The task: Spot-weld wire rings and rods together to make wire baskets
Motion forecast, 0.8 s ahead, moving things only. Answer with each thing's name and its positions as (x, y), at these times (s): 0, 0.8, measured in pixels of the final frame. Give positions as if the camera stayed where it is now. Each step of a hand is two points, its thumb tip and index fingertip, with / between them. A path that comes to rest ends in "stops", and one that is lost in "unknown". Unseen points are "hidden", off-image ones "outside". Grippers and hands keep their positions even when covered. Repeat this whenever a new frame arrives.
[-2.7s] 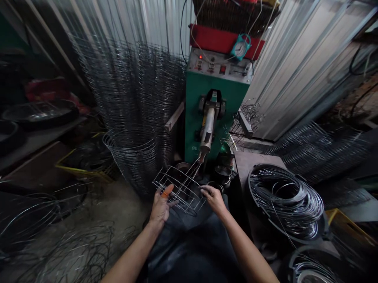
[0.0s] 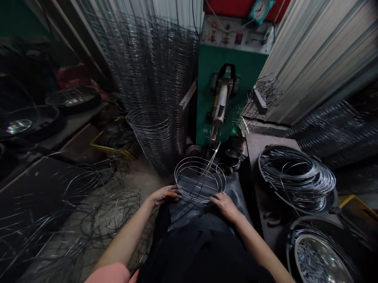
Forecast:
left hand: (177, 196)/(181, 187) (180, 167)/(179, 164)

